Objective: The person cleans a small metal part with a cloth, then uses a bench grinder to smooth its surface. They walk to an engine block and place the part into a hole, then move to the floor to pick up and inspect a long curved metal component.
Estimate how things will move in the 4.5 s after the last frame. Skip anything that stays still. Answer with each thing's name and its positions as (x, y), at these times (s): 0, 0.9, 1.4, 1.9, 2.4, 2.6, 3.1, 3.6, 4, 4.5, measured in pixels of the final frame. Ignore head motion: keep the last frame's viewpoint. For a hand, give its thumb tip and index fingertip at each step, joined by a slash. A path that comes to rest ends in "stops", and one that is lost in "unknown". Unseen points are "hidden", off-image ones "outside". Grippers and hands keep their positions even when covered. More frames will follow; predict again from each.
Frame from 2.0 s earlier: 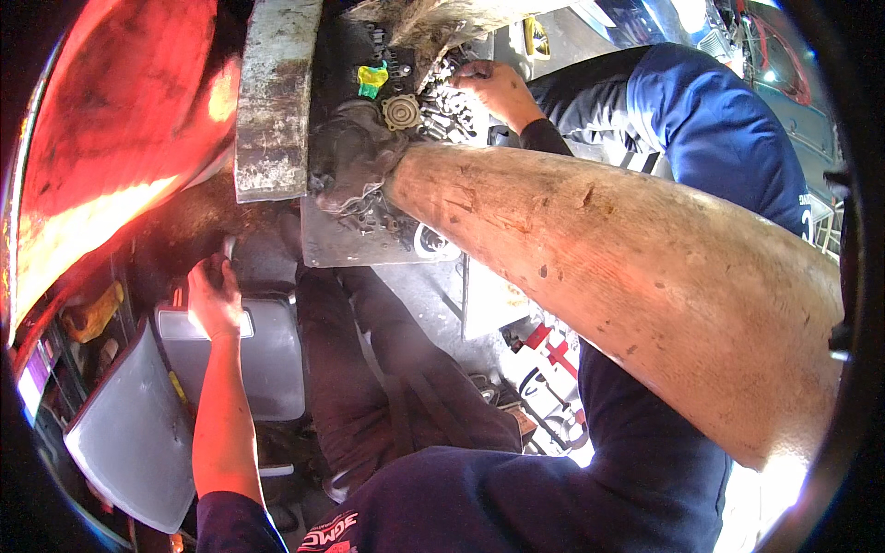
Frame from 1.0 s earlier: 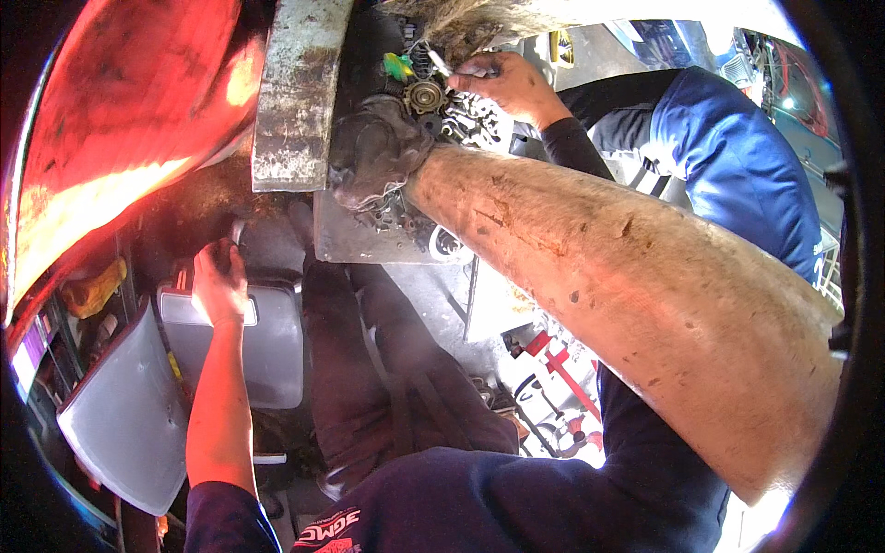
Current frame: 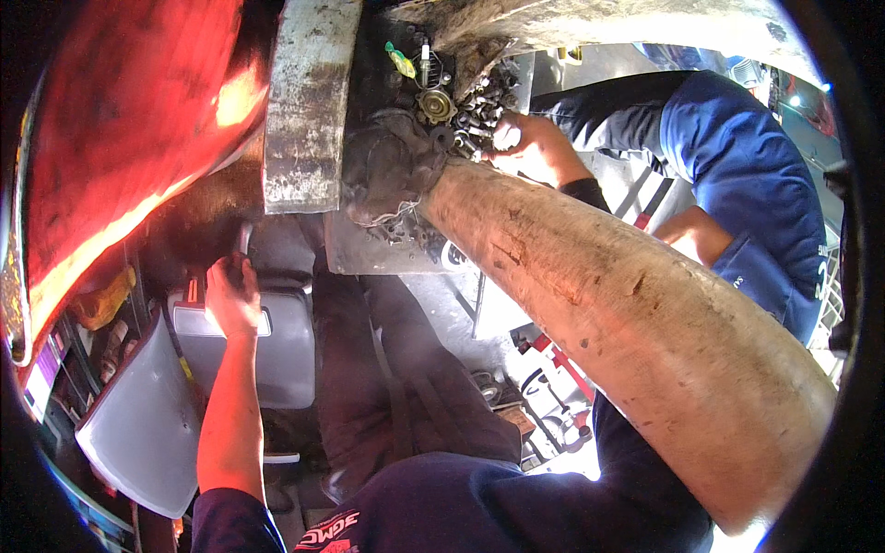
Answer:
small metal nut: hidden hidden hidden hidden (489, 113) (492, 114) (509, 106) (504, 118) stops
right hand: (486, 158)/(498, 139) (493, 147)/(495, 130) (500, 148)/(496, 145) (487, 148)/(479, 137) (475, 115)/(476, 104) (476, 115)/(479, 103) (518, 114)/(514, 110) (499, 129)/(507, 114) (504, 126)/(498, 107) (505, 124)/(495, 116)

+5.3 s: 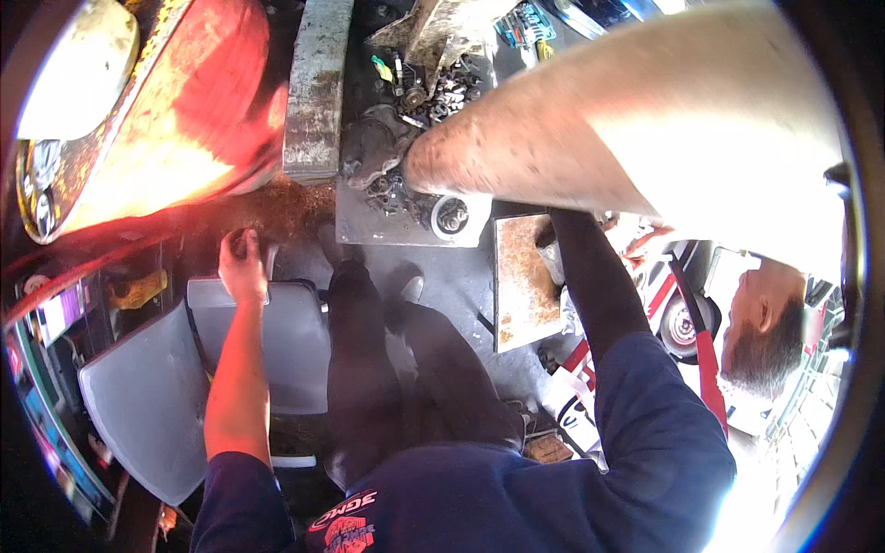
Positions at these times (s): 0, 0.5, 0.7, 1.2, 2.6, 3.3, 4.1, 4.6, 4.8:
dark cylindrical metal socket: (239, 246) (285, 327) hidden hidden (318, 210) (395, 310) hidden hidden hidden
left hand: (253, 234)/(242, 233) (300, 319)/(291, 312) (266, 360)/(257, 354) (259, 371)/(251, 369) (337, 198)/(327, 189) (408, 308)/(393, 304) (437, 382)/(428, 373) (549, 368)/(537, 365) (565, 355)/(554, 353)
right hand: (490, 152)/(487, 145) (489, 336)/(484, 328) (473, 354)/(469, 350) (469, 362)/(466, 362) (453, 442)/(446, 439) (467, 465)/(465, 455) (545, 451)/(536, 451) (616, 391)/(611, 390) (627, 366)/(627, 360)

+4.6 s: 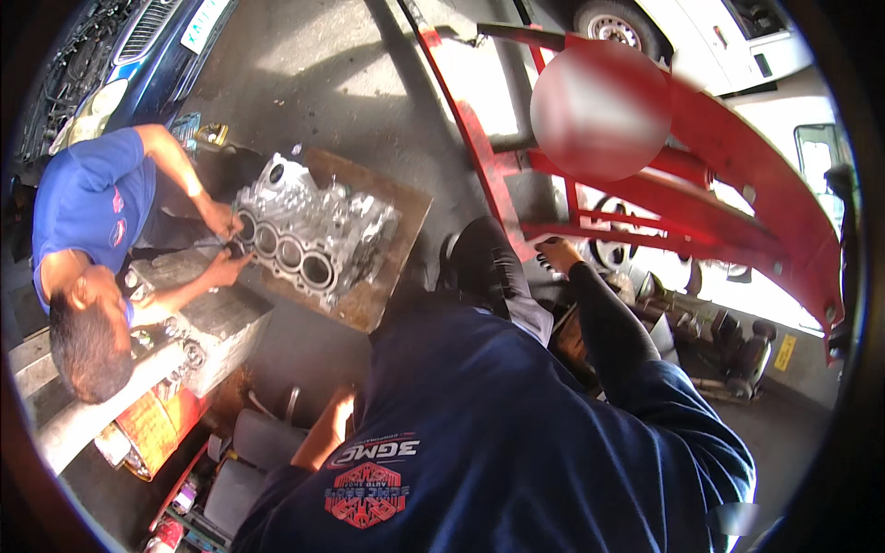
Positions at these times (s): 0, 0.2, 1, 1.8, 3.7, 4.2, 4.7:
left hand: (346, 352)/(345, 353) (361, 321)/(360, 324) (321, 84)/(319, 95) outside outside outside outside
right hand: (536, 246)/(535, 249) (523, 204)/(518, 198) outside unknown

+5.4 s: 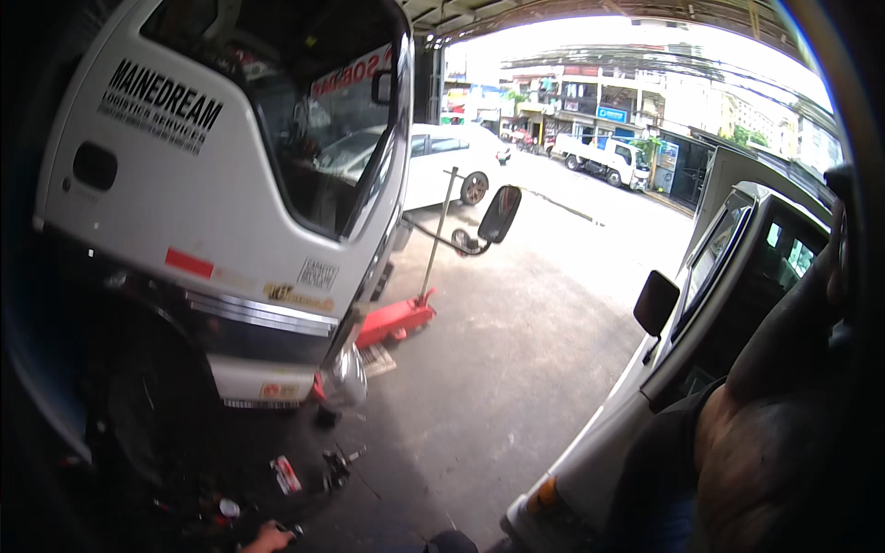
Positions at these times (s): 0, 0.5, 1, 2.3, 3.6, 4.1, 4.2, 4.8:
dark cylindrical metal socket: (292, 531) (371, 442) (427, 368) (467, 262) (376, 223) (353, 229) (352, 230) (290, 229)
left hand: (293, 536)/(285, 534) (376, 411)/(370, 416) (434, 362)/(424, 367) (470, 259)/(465, 265) (377, 222)/(375, 225) (352, 228)/(354, 230) (351, 229)/(354, 230) (291, 228)/(290, 230)

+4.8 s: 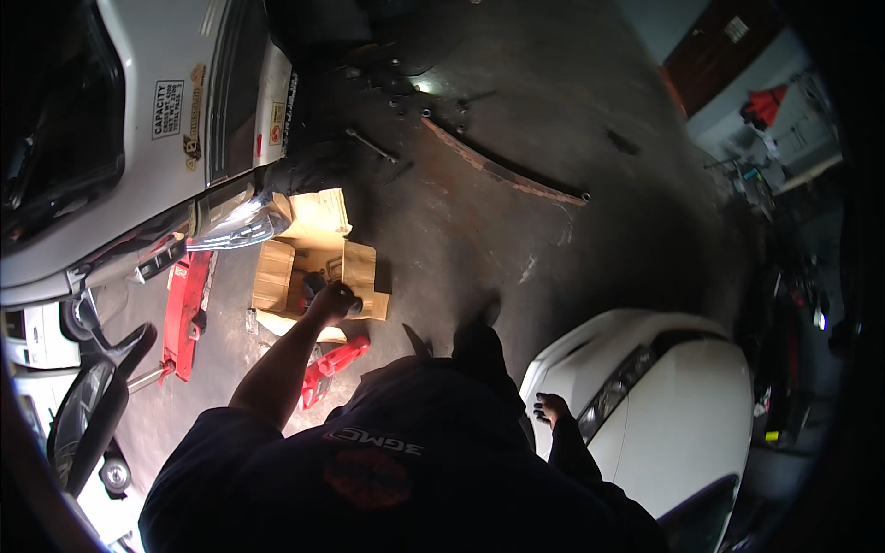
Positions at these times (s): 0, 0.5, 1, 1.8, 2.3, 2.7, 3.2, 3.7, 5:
dark cylindrical metal socket: (354, 306) (383, 238) (410, 182) (504, 149) (464, 80) (508, 97) (503, 61) (478, 59) (420, 121)
small metal nut: hidden hidden hidden hidden hidden hidden (444, 39) (475, 55) hidden
long curved rusty leaf spring: (501, 171) (501, 171) (501, 171) (501, 171) (501, 171) (501, 171) (501, 171) (501, 171) (484, 196)
left hand: (353, 307)/(351, 303) (371, 283)/(372, 287) (410, 178)/(406, 187) (500, 146)/(507, 148) (463, 73)/(465, 86) (504, 92)/(507, 101) (499, 58)/(503, 66) (474, 55)/(478, 68) (420, 114)/(419, 123)
right hand: (538, 394)/(534, 397) (589, 220)/(590, 225) (552, 103)/(553, 108) (482, 38)/(489, 40) (479, 24)/(484, 25) (463, 20)/(467, 20) (451, 37)/(446, 42) (480, 52)/(472, 61) (428, 117)/(415, 118)

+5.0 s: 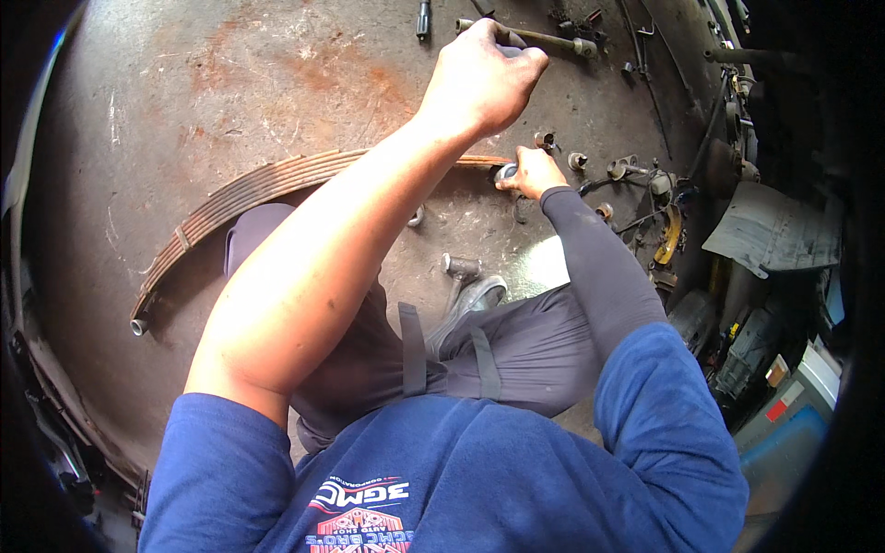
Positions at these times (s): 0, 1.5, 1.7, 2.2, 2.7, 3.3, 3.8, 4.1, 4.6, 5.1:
dark cylindrical metal socket: (509, 51) hidden (483, 11) (436, 43) (463, 60) (467, 67) (268, 80) (179, 110) (139, 261) (138, 316)
long curved rusty leaf spring: (288, 174) (292, 178) (292, 178) (294, 181) (294, 178) (289, 175) (294, 160) (297, 159) (294, 168) (272, 181)
left hand: (533, 59)/(506, 54) (497, 16)/(475, 30) (500, 26)/(473, 31) (471, 38)/(456, 43) (496, 60)/(478, 61) (500, 70)/(483, 67) (533, 60)/(479, 30) (199, 101)/(173, 114) (128, 313)/(133, 336) (133, 305)/(130, 323)
right hand: (502, 186)/(521, 164) (537, 141)/(519, 163) (535, 146)/(527, 167) (522, 148)/(509, 174) (519, 151)/(512, 168) (519, 151)/(511, 168) (529, 148)/(516, 159) (541, 145)/(536, 161) (556, 145)/(555, 157) (556, 142)/(565, 162)

